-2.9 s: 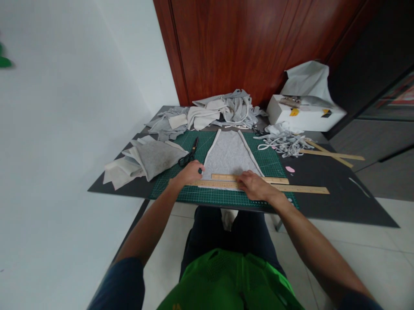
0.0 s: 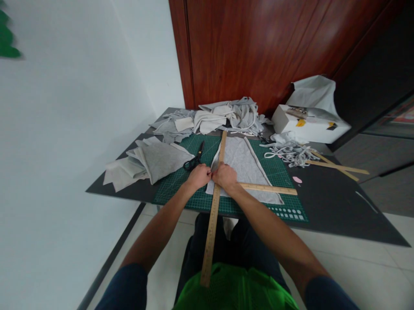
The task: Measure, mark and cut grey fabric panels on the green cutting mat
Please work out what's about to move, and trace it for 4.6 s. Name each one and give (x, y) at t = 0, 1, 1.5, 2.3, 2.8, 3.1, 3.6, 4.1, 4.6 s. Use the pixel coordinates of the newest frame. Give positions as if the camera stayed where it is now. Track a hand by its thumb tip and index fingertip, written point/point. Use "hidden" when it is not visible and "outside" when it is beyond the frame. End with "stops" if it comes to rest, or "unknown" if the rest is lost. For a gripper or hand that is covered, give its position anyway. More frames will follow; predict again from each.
grey fabric panel: (243, 169) (243, 169) (243, 169) (247, 159) (248, 158) (249, 157) (243, 159) stops
left hand: (210, 174)/(209, 178) (217, 154)/(221, 153) (218, 151)/(220, 152) (219, 146)/(223, 146) (219, 145)/(218, 144) (215, 144)/(218, 142) (223, 156)/(224, 150) (226, 159)/(224, 149) (222, 158)/(221, 148)
right hand: (215, 172)/(220, 168) (217, 167)/(219, 161) (218, 167)/(220, 161) (218, 167)/(218, 160) (217, 167)/(218, 161) (218, 166)/(220, 161) (225, 167)/(221, 162) (237, 163)/(236, 157) (236, 163)/(236, 157)

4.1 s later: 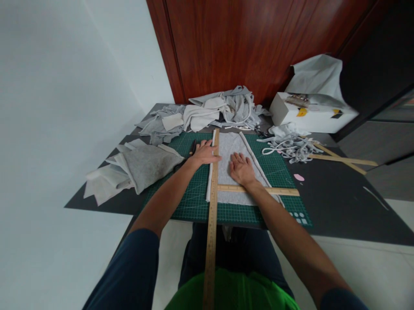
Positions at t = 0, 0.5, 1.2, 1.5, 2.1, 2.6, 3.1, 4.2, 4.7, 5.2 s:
long wooden ruler: (213, 209) (208, 210) (205, 210) stops
left hand: (220, 159)/(218, 148) (215, 158)/(214, 146) (211, 161)/(215, 147) (213, 162)/(216, 149) (212, 162)/(214, 149) (212, 163)/(214, 149) (208, 164)/(212, 148) stops
right hand: (232, 163)/(231, 156) (231, 163)/(231, 155) (231, 163)/(231, 156) (231, 163)/(231, 156) (231, 163)/(231, 156) (229, 151)/(229, 142) stops

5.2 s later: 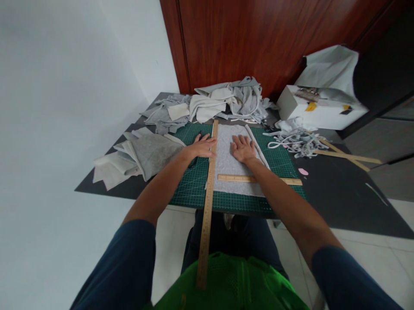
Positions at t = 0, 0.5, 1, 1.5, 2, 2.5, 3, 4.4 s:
long wooden ruler: (209, 197) (208, 196) (207, 199) (206, 200) (207, 199) (210, 202) (217, 201) (213, 201)
left hand: (215, 157)/(219, 141) (221, 165)/(225, 153) (222, 166)/(223, 155) (219, 165)/(221, 153) (207, 162)/(214, 154) (208, 161)/(214, 155) (208, 162)/(214, 155) (215, 167)/(216, 155)
right hand: (234, 144)/(235, 137) (244, 157)/(242, 149) (245, 161)/(243, 153) (245, 161)/(243, 153) (215, 169)/(212, 167) (208, 175)/(209, 163) (213, 175)/(212, 163) (245, 163)/(241, 158)

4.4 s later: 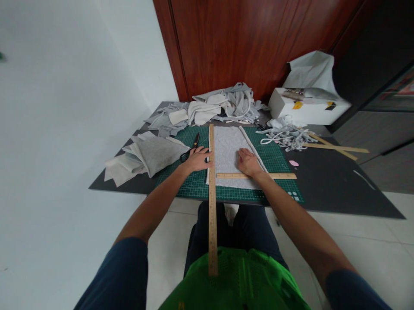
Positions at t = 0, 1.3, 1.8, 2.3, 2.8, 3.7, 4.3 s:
left hand: (213, 164)/(213, 153) (217, 173)/(219, 160) (217, 174)/(218, 160) (216, 174)/(217, 157) (216, 175)/(216, 156) (207, 170)/(213, 156) (208, 171)/(213, 152)
right hand: (240, 158)/(236, 155) (239, 160)/(236, 154) (239, 160)/(237, 154) (240, 161)/(238, 154) (240, 161)/(237, 154) (221, 154)/(216, 151) (211, 159)/(209, 151)

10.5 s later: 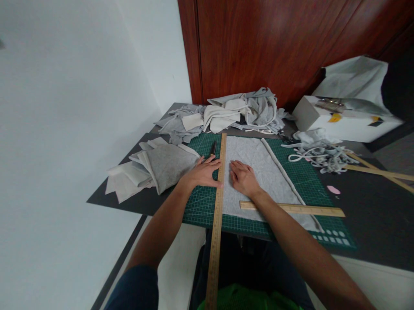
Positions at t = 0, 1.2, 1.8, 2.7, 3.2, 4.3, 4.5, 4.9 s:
long wooden ruler: (218, 214) (217, 216) (216, 216) (210, 217) (210, 221) (218, 222) (219, 221) (219, 215)
pink tailor's chalk: (333, 189) (333, 189) (333, 189) hidden hidden (247, 164) (232, 159) (230, 148)
left hand: (222, 187)/(223, 164) (222, 186)/(224, 163) (221, 171)/(222, 169) (218, 169)/(220, 168) (218, 171)/(222, 167) (223, 183)/(225, 166) (221, 174)/(224, 167) (221, 162)/(222, 165)
right hand: (232, 173)/(228, 165) (232, 172)/(229, 164) (232, 170)/(227, 164) (319, 184)/(314, 179) unknown

